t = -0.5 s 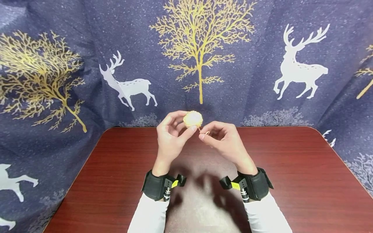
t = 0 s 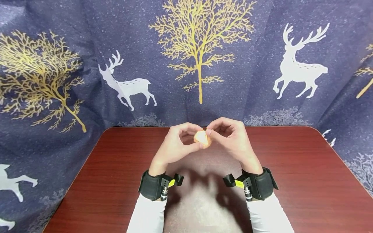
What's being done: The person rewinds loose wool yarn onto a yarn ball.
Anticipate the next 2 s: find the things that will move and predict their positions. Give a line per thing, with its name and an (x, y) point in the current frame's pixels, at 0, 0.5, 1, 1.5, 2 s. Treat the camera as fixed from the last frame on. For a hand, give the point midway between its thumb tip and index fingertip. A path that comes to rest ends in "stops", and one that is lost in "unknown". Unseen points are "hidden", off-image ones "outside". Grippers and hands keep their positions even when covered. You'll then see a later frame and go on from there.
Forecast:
small pale yellow yarn ball: (202, 139) (203, 142) (202, 129) (200, 130) (201, 135)
left hand: (203, 139) (201, 141) (197, 129) (197, 129) (200, 136)
right hand: (207, 131) (207, 132) (207, 128) (207, 129) (202, 137)

